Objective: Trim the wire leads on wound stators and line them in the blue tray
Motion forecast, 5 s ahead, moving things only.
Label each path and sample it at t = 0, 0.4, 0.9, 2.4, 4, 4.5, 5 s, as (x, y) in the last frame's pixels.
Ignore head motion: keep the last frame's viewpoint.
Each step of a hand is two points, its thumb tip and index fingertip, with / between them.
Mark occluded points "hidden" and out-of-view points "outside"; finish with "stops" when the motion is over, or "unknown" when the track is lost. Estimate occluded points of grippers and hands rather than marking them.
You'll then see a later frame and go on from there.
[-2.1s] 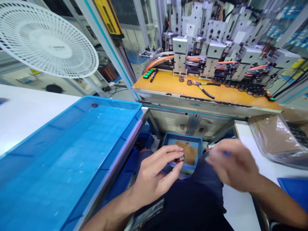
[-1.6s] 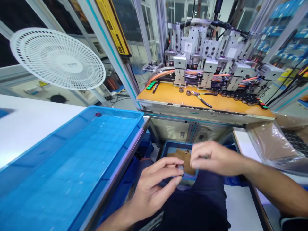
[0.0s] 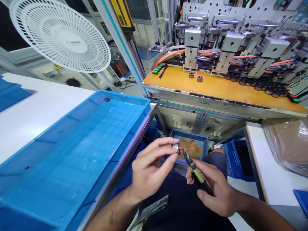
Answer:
copper-wound stator: (176, 149) (177, 149) (177, 150) (177, 158) (110, 104) (110, 100) (110, 100)
green and black wire cutters: (195, 171) (195, 171) (195, 167) (198, 176) hidden hidden (217, 83)
left hand: (174, 155)/(179, 153) (174, 156)/(179, 153) (176, 157)/(180, 155) (174, 168)/(162, 160) (105, 98)/(104, 99) (107, 98)/(102, 98) (115, 83)/(103, 76)
right hand: (200, 192)/(193, 160) (196, 189)/(191, 160) (197, 183)/(190, 158) (204, 201)/(192, 169) unknown

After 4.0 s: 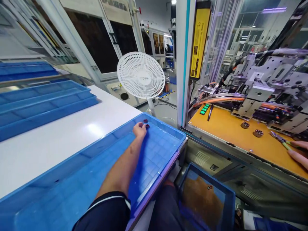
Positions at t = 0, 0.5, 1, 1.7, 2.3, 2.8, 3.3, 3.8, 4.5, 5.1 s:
copper-wound stator: (147, 126) (148, 123) (150, 126) (154, 132) stops
copper-wound stator: (245, 125) (245, 125) (245, 125) (261, 173) outside outside hidden hidden hidden hidden
green and black wire cutters: hidden hidden (286, 146) (295, 151) outside stops
left hand: (146, 122)/(144, 122) (147, 122)/(143, 120) (165, 117)/(157, 110) unknown

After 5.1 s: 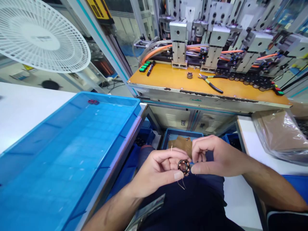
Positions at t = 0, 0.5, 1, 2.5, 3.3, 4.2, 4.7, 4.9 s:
copper-wound stator: (184, 167) (187, 173) (181, 167) (179, 180) (182, 168) (179, 165) (178, 171) (174, 166)
left hand: (184, 177)/(188, 159) (186, 184)/(192, 170) (181, 179)/(183, 160) (177, 200)/(186, 175) (179, 177)/(184, 165) (176, 183)/(173, 167) (177, 180)/(180, 170) (172, 191)/(163, 175)
right hand: (189, 174)/(195, 166) (189, 176)/(186, 164) (187, 160)/(193, 163) (193, 184)/(188, 183) (193, 170)/(190, 175) (192, 167)/(189, 170) (189, 175)/(186, 178) (189, 166)/(185, 171)

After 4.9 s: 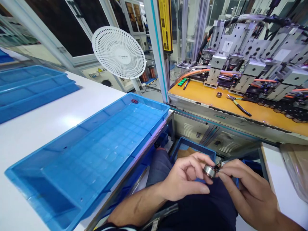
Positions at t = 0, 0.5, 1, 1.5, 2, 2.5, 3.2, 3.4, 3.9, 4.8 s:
copper-wound stator: (210, 171) (213, 169) (212, 169) (211, 168) (215, 164) (214, 169) (211, 174) (209, 172) (194, 154) (200, 156)
green and black wire cutters: (238, 103) (238, 103) (238, 103) (238, 103) (238, 103) (238, 103) (238, 103) (238, 103) (238, 105) (215, 183)
left hand: (208, 193)/(198, 177) (211, 178)/(209, 170) (212, 179)/(209, 166) (209, 177)/(207, 167) (213, 178)/(214, 158) (212, 178)/(219, 166) (208, 180)/(218, 177) (205, 178)/(214, 177) (193, 160)/(197, 157) (197, 163)/(205, 160)
right hand: (224, 175)/(221, 178) (225, 173)/(223, 177) (222, 170)/(222, 179) (212, 180)/(206, 169) (219, 171)/(219, 166) (221, 177)/(220, 176) (222, 179)/(222, 185) (227, 144)/(230, 149) (234, 112)/(239, 107) (217, 210)/(213, 172)

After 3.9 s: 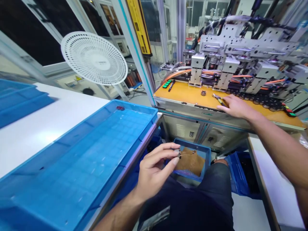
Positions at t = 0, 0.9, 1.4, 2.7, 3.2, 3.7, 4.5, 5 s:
copper-wound stator: (177, 153) (182, 155) (181, 156) (185, 163) (185, 163) (185, 166) (146, 164) (116, 116)
green and black wire cutters: (221, 101) (200, 179) (200, 181) (207, 183) (204, 183) (204, 185) (229, 100) (223, 97)
left hand: (177, 160)/(180, 156) (182, 162)/(187, 158) (181, 161)/(185, 158) (182, 170)/(173, 161) (181, 172)/(174, 161) (181, 174)/(174, 163) (146, 162)/(147, 155) (118, 112)/(119, 114)
right hand: (218, 107)/(222, 103) (205, 203)/(197, 168) (205, 205)/(196, 169) (218, 208)/(209, 171) (214, 211)/(205, 173) (209, 210)/(200, 175) (231, 109)/(230, 98) (223, 100)/(225, 97)

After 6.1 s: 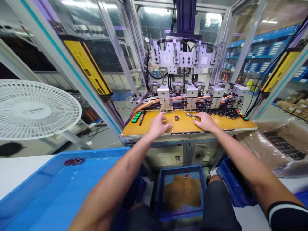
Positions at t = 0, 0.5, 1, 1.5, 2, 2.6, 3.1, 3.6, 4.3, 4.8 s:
copper-wound stator: (177, 118) (173, 143) (171, 206) (181, 219) (183, 222) (188, 225) outside (190, 230) outside outside
left hand: (172, 125)/(165, 114) (178, 145)/(166, 132) (180, 214)/(157, 192) (185, 226)/(163, 207) outside/(179, 215) outside/(189, 217) outside outside/(192, 221) outside/(196, 228) outside
right hand: (193, 121)/(194, 118) (197, 124)/(196, 117) outside (191, 220)/(196, 224) (199, 218)/(201, 229) (200, 226)/(202, 225) outside/(192, 228) (194, 224)/(198, 229) outside outside

